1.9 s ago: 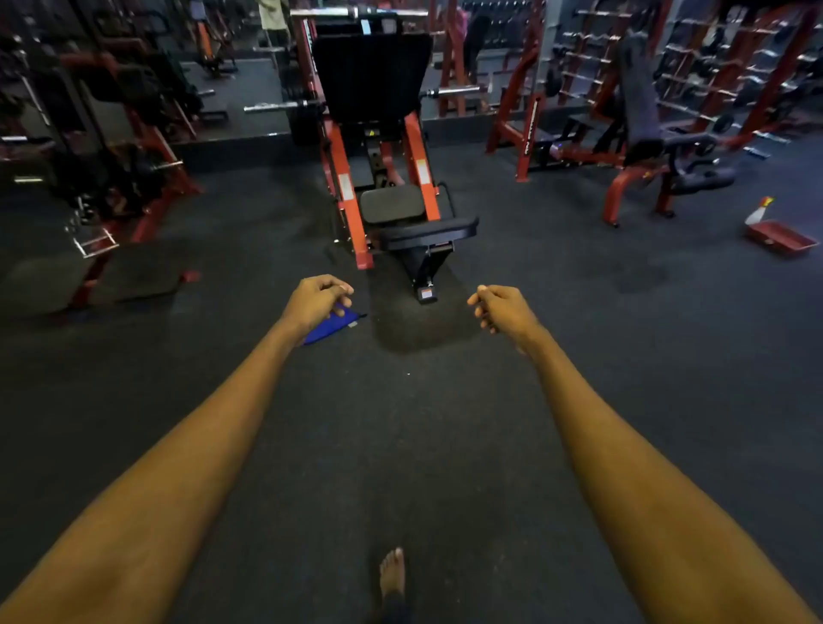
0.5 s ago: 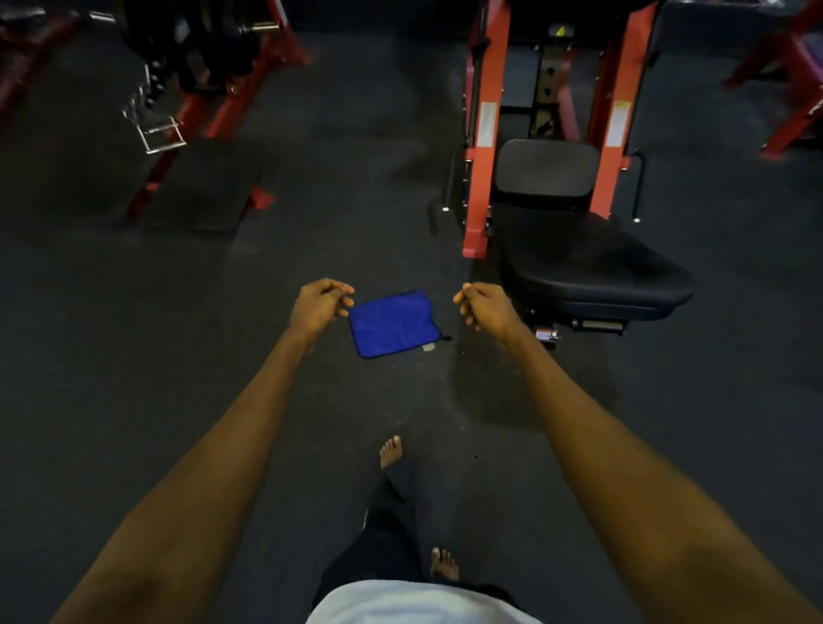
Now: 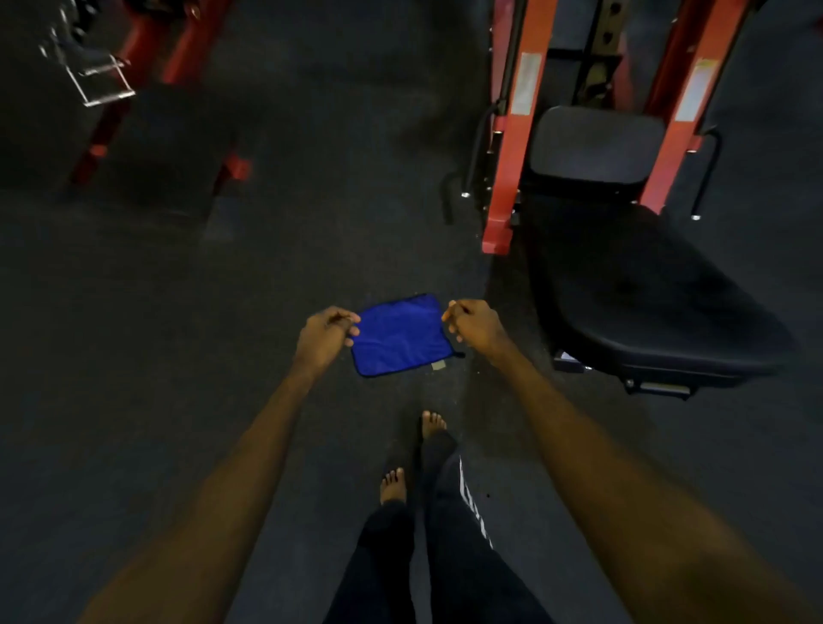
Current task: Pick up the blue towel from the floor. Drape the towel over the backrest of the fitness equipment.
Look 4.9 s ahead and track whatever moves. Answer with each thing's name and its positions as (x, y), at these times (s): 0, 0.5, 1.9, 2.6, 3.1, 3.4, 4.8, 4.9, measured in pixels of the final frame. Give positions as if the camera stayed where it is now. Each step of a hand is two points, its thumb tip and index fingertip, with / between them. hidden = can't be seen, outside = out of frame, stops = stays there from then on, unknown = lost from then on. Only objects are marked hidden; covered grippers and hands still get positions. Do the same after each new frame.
blue towel: (401, 335) (401, 335) (426, 318) (628, 82) outside outside outside outside
left hand: (344, 320)/(357, 320) (374, 312)/(381, 310) (421, 244)/(429, 241) outside outside outside unknown
right hand: (452, 301)/(443, 320) (415, 309)/(416, 319) (425, 272)/(426, 274) outside outside unknown

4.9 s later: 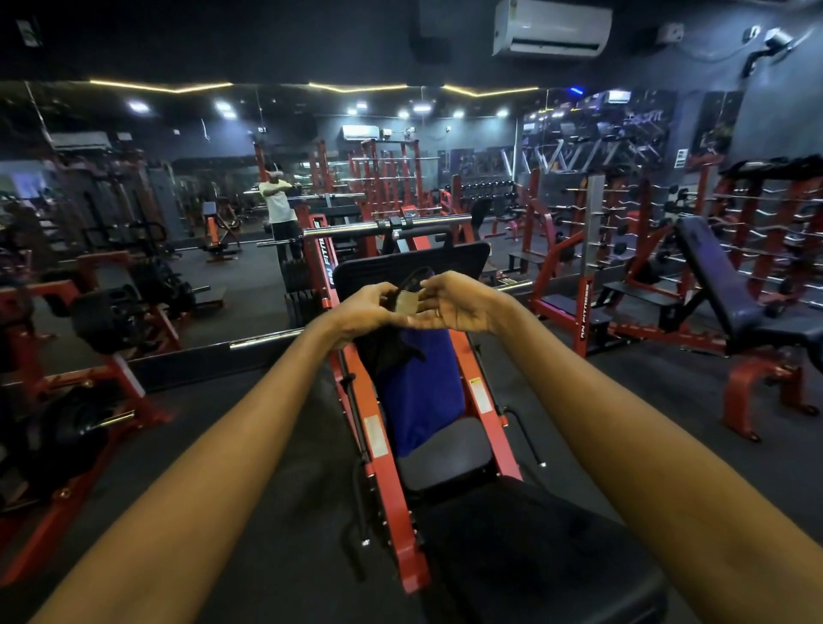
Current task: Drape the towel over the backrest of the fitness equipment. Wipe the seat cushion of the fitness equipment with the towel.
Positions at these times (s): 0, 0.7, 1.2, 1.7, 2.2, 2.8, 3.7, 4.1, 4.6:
blue towel: (414, 369) (414, 362) (402, 353) (404, 361) (412, 379) (456, 431) (517, 471) (531, 483) (540, 581)
left hand: (414, 321)/(409, 304) (302, 311)/(361, 342) (367, 339)/(362, 310) (371, 331)/(367, 335) (382, 338)/(392, 335) (404, 379)/(414, 369) (439, 439)/(448, 439) (443, 480)/(451, 478) (468, 570)/(458, 567)
right hand: (422, 288)/(405, 301) (416, 284)/(413, 302) (418, 344)/(435, 311) (426, 337)/(443, 324) (437, 362)/(429, 340) (439, 398)/(471, 403) (519, 451)/(528, 451) (533, 485)/(534, 472) (518, 590)/(523, 577)

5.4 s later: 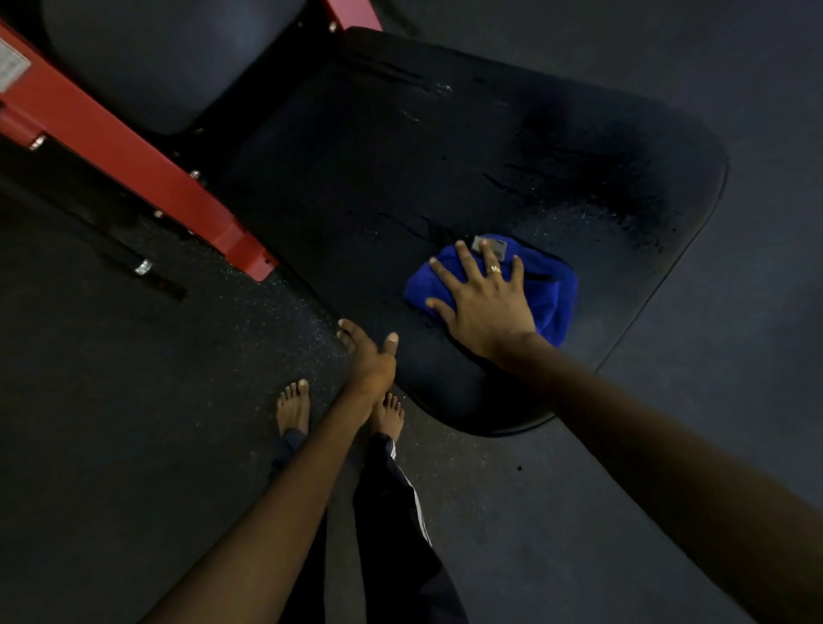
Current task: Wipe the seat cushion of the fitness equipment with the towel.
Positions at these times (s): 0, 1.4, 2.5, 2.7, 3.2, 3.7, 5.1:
blue towel: (495, 291) (479, 334) (515, 349) (505, 335) (468, 318) (546, 310) (630, 208)
left hand: (392, 336)/(341, 317) (403, 385)/(400, 379) (418, 393)/(412, 387) (418, 397)/(413, 391) (411, 416)/(412, 402) (419, 415)/(416, 401) (441, 417)/(418, 407)
right hand: (430, 300)/(439, 258) (445, 370)/(421, 330) (481, 373)/(451, 337) (462, 351)/(430, 323) (436, 343)/(411, 317) (521, 307)/(497, 273) (598, 219)/(587, 186)

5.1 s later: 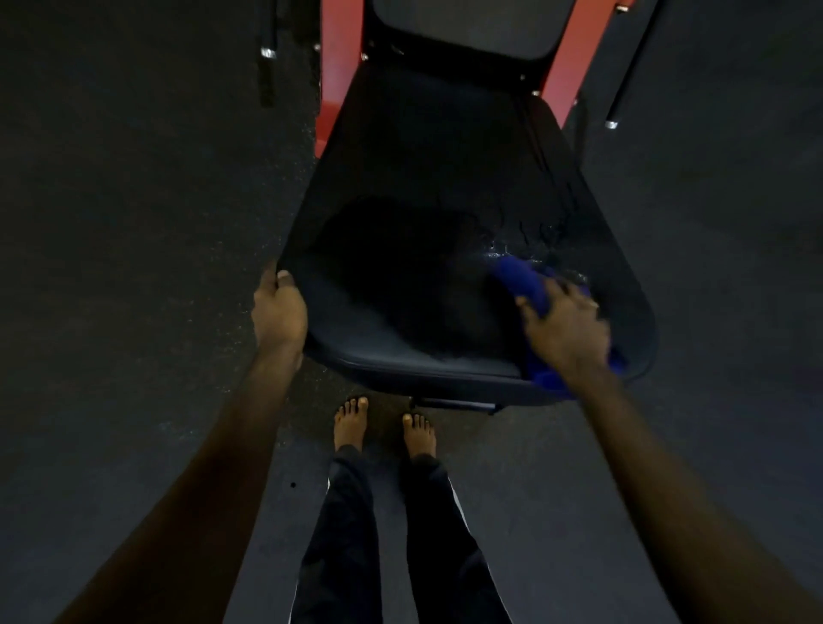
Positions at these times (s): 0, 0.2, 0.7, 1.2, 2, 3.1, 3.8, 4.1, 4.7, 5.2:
blue towel: (553, 322) (547, 323) (468, 252) (376, 252) (408, 265) (522, 250) (545, 267) (592, 349) (599, 322) (580, 292)
left hand: (281, 274)/(279, 264) (282, 283)/(278, 272) (281, 282)/(273, 269) (279, 283)/(272, 270) (315, 299)/(270, 291) (339, 312)/(287, 310) (478, 336)/(443, 307) (480, 330)/(442, 303) (509, 334)/(469, 309) (506, 329)/(465, 306)
right hand: (525, 298)/(545, 282) (497, 282)/(517, 280) (433, 233)/(446, 211) (333, 236)/(344, 214) (377, 269)/(377, 244) (494, 242)/(493, 222) (513, 271)/(511, 258) (563, 358)/(536, 329) (574, 332)/(551, 300) (563, 306)/(550, 283)

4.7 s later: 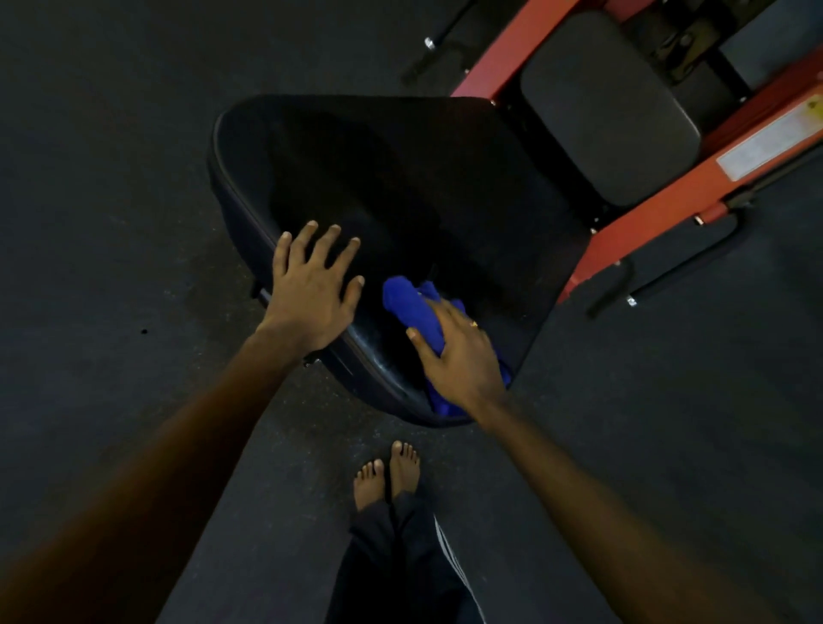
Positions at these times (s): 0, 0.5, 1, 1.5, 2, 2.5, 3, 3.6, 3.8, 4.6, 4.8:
blue towel: (440, 347) (449, 313) (486, 277) (462, 279) (454, 293) (462, 287) (514, 268) (474, 235) (438, 289) (348, 172) (329, 142)
left hand: (358, 279)/(350, 236) (361, 275)/(351, 234) (365, 264)/(347, 234) (363, 265)/(345, 235) (362, 265)/(344, 233) (362, 265)/(346, 235) (364, 265)/(347, 235) (361, 260)/(343, 234) (370, 264)/(344, 236) (357, 261)/(309, 228) (357, 260)/(309, 229)
right hand: (411, 331)/(422, 298) (422, 306)/(434, 289) (471, 258)/(479, 251) (451, 260)/(452, 242) (434, 286)/(431, 256) (447, 286)/(446, 265) (504, 244)/(510, 243) (465, 210)/(468, 209) (415, 284)/(410, 258) (318, 162)/(312, 135) (296, 122)/(304, 108)

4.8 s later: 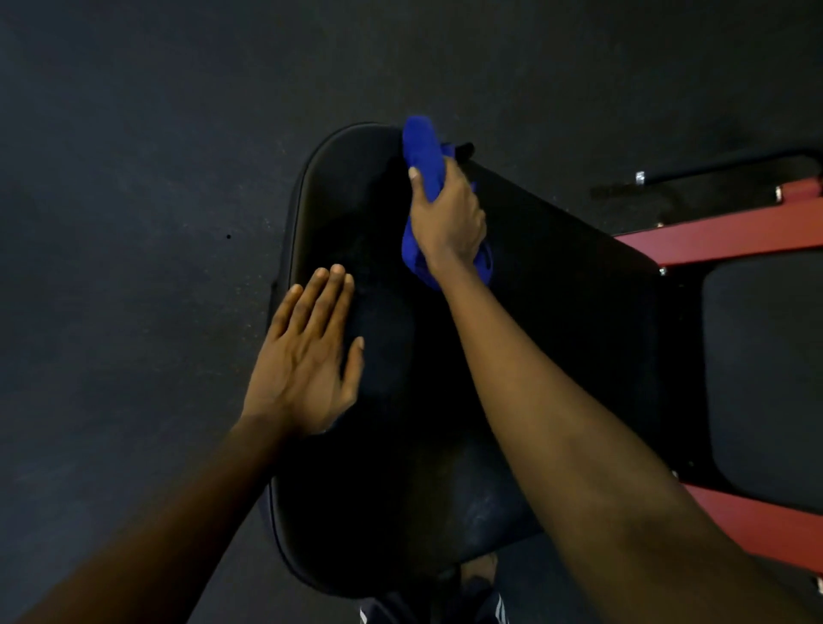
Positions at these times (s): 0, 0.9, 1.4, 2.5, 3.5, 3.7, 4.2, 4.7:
blue towel: (437, 208) (399, 237) (425, 257) (430, 254) (386, 183) (399, 149) (465, 279) (435, 342)
left hand: (357, 336)/(337, 275) (349, 335)/(332, 272) (369, 277)/(361, 222) (366, 271)/(358, 215) (365, 271)/(355, 221) (363, 271)/(353, 219) (355, 275)/(354, 219) (355, 274)/(356, 219)
right hand: (416, 172)/(439, 164) (382, 218)/(402, 193) (400, 232)/(425, 204) (414, 234)/(432, 210) (353, 161)/(370, 142) (386, 121)/(404, 111) (454, 262)/(468, 245) (427, 311)/(442, 284)

